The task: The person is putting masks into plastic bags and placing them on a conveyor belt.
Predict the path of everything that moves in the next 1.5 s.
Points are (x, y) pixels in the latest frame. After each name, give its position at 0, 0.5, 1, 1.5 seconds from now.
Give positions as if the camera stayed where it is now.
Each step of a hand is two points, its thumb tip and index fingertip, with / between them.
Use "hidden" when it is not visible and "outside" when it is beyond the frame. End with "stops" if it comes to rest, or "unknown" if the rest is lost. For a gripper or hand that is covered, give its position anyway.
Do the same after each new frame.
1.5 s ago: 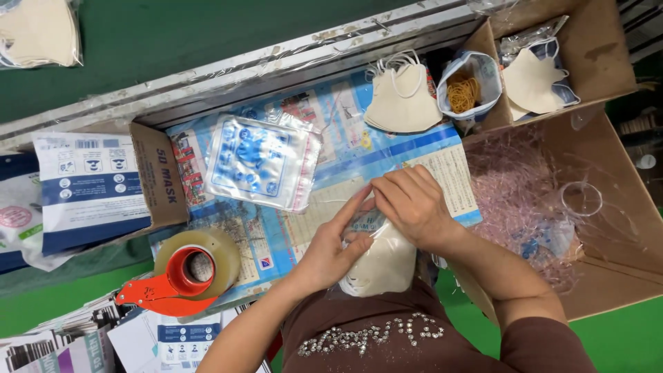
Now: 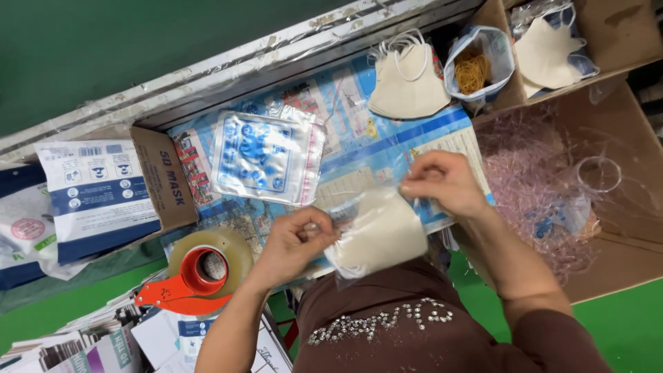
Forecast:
clear plastic bag of cream masks: (375, 232) (49, 38) stops
bunch of cream masks with ear loops: hidden outside outside (372, 214)
left hand: (332, 237)/(328, 232) (228, 158)/(209, 144) (294, 182)/(281, 164) (370, 228)/(365, 192)
right hand: (408, 188)/(410, 175) outside outside (397, 217)/(392, 177)

